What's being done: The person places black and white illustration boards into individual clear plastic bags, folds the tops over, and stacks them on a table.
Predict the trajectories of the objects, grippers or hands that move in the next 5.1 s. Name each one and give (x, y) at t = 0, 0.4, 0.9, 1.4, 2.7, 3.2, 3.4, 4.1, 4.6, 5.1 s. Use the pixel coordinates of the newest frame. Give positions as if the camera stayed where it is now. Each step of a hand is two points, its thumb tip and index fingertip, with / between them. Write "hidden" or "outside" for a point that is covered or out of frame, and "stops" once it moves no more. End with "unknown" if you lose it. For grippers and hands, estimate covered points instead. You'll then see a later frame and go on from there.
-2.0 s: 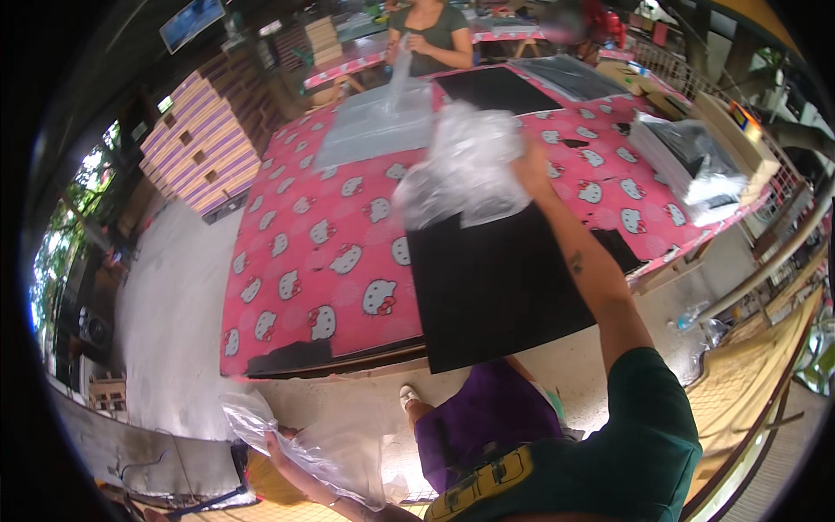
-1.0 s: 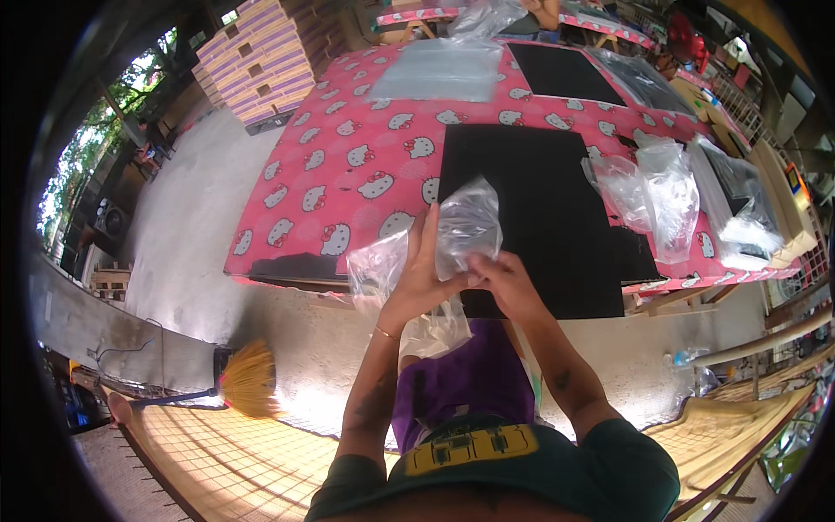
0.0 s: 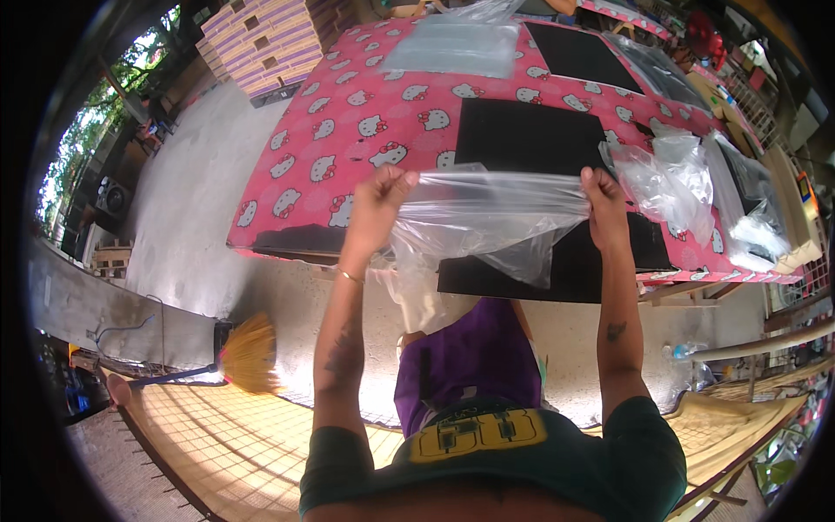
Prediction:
clear plastic bag: (476, 228) (443, 203) (414, 250) (489, 267) (564, 306) (496, 324) (510, 316) (493, 227) (483, 221) (529, 269)
black and white illustration board: (535, 189) (535, 189) (535, 189) (535, 189) (518, 193) (503, 183) stops
left hand: (412, 177)/(408, 187) (467, 195)/(456, 166) (475, 228)/(468, 229) (429, 251)/(432, 250) (437, 280)/(407, 253) (437, 323)/(450, 300) (433, 297)/(442, 279) (392, 225)/(379, 210) (394, 257)/(376, 253) (372, 306)/(364, 306)
right hand: (587, 172)/(588, 192) (547, 196)/(535, 188) (515, 239)/(522, 237) (536, 254)/(521, 232) (610, 286)/(611, 269) (561, 310)/(558, 293) (576, 316)/(570, 301) (630, 227)/(627, 218) (602, 251)/(606, 249) (674, 232)/(649, 217)

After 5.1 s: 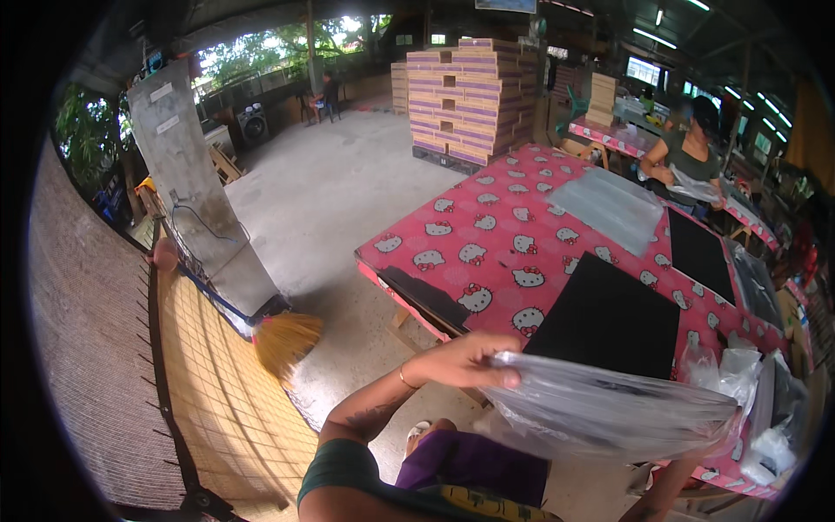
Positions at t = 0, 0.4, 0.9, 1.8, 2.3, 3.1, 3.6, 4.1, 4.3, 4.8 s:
clear plastic bag: (607, 408) (584, 419) (568, 397) (537, 379) (543, 414) (553, 438) (562, 439) (594, 427) (648, 343) (696, 248)
black and white illustration board: (607, 337) (607, 337) (607, 337) (607, 337) (607, 337) (604, 351) (611, 352) (613, 366) (631, 350) (655, 281)
left hand: (508, 376)/(493, 375) (500, 390)/(503, 394) (489, 341)/(502, 363) (456, 301)/(466, 309) (470, 373)/(480, 367) (485, 399)/(495, 373) (486, 398)/(501, 379) (457, 337)/(475, 327) (512, 248)/(524, 215) (559, 193)/(565, 176)
right hand: (710, 424)/(698, 408) (677, 424)/(675, 410) (647, 423)/(643, 421) (642, 452)/(639, 432) (634, 476)/(635, 463) (622, 480)/(642, 456) (640, 477)/(651, 461) (726, 467)/(723, 451) (762, 401)/(768, 379) (779, 331)/(776, 317)

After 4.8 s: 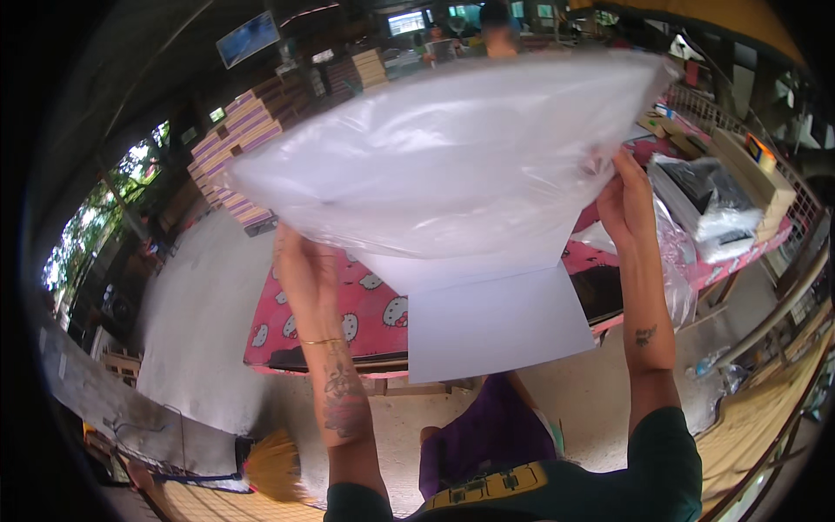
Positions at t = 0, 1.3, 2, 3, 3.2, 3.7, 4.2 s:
clear plastic bag: (450, 157) (468, 186) (351, 263) (341, 313) (341, 317) stops
black and white illustration board: (463, 202) (468, 189) (351, 265) (339, 313) (339, 317) stops
left hand: (300, 215)/(299, 196) (405, 283)/(404, 275) (301, 333)/(301, 335) (323, 374)/(319, 369) (316, 377)/(312, 376) (310, 381)/(306, 376) (310, 383)/(305, 379)
right hand: (618, 149)/(606, 139) (559, 236)/(561, 232) (421, 319)/(424, 327) (394, 373)/(393, 371) (394, 386)/(393, 381) (407, 381)/(403, 374) (402, 377)/(403, 371)

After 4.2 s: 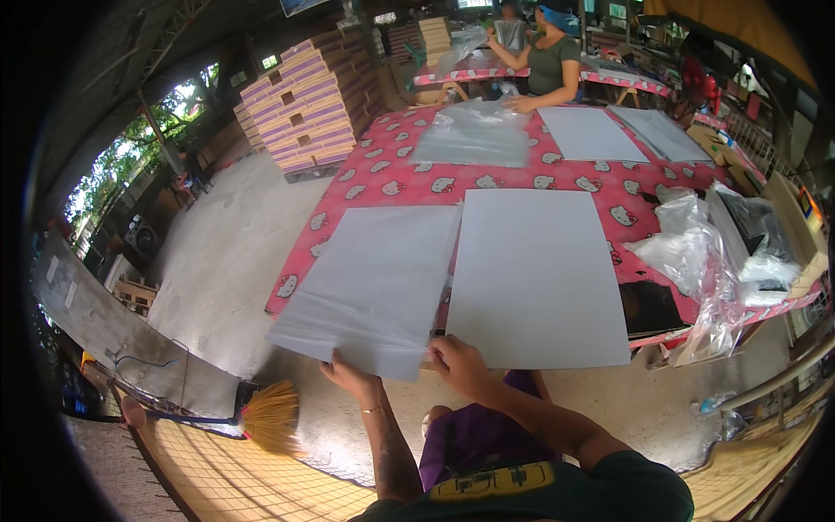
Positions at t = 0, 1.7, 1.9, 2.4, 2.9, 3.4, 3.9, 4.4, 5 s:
clear plastic bag: (373, 287) (356, 248) stops
clear plastic bag: (714, 307) (727, 302) (724, 308) (592, 354) (510, 343) (498, 348) (491, 331) (476, 347) (495, 349)
black and white illustration board: (373, 287) (356, 248) stops
left hand: (334, 349)/(328, 343) (307, 308)/(311, 309) (307, 306)/(297, 301) (547, 330)/(541, 293) (457, 290)/(457, 298) (524, 341)/(520, 329) (511, 339)/(501, 330) (499, 345)/(492, 342) (383, 328)/(382, 331)
right hand: (433, 358)/(435, 352) (698, 311)/(714, 297) (701, 313)/(713, 306) (597, 323)/(554, 317) (585, 280)/(582, 288) (528, 343)/(524, 339) (539, 336)/(543, 337) (513, 348)/(508, 350) (605, 313)/(593, 312)

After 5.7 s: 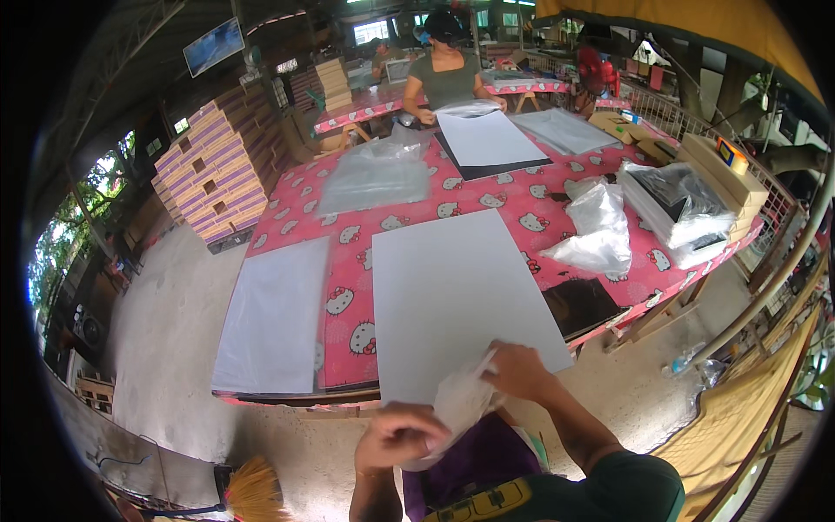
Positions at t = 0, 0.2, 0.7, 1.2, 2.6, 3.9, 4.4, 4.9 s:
clear plastic bag: (457, 407) (468, 379) (463, 348) (453, 301) (492, 364) (452, 416) (481, 412) (479, 407)
black and white illustration board: (459, 300) (459, 300) (459, 300) (459, 300) (459, 300) (459, 300) (463, 315) (460, 322)
left hand: (435, 427)/(444, 420) (397, 408)/(406, 400) (336, 383)/(323, 373) (345, 389)/(333, 385) (366, 431)/(378, 419) (321, 436)/(332, 421) (392, 428)/(383, 405) (372, 427)/(368, 408)
right hand: (490, 371)/(491, 360) (544, 321)/(542, 314) (577, 303)/(585, 275) (575, 319)/(587, 304) (585, 295)/(560, 301) (572, 380)/(558, 370) (574, 376)/(572, 350) (587, 363)/(584, 347)

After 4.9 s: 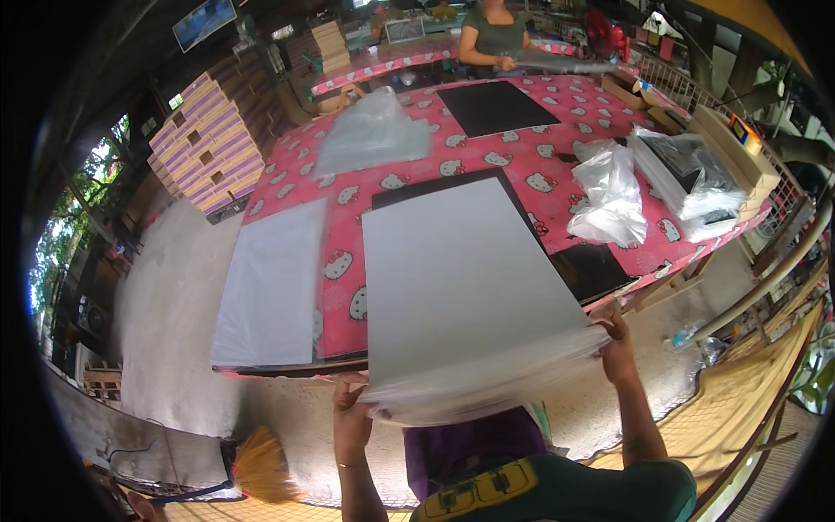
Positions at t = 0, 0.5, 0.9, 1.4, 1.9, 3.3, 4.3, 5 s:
clear plastic bag: (483, 378) (397, 123) (388, 129) (345, 138) (280, 148) (265, 290) stops
black and white illustration board: (463, 287) (404, 150) (388, 136) (343, 140) (268, 150) (233, 278) (263, 282) (266, 290)
left hand: (370, 400)/(366, 380) (210, 208)/(211, 180) (309, 240)/(312, 234) (273, 249)/(271, 241) (218, 328)/(223, 326) (239, 367)/(224, 369) (306, 376)/(301, 345) (304, 370)/(303, 351)
right hand: (595, 334)/(592, 316) (588, 121)/(571, 104) (520, 172)/(513, 167) (483, 170)/(482, 155) (399, 198)/(393, 195) (313, 369)/(315, 375) (599, 248)/(598, 244) (618, 230)/(616, 224)

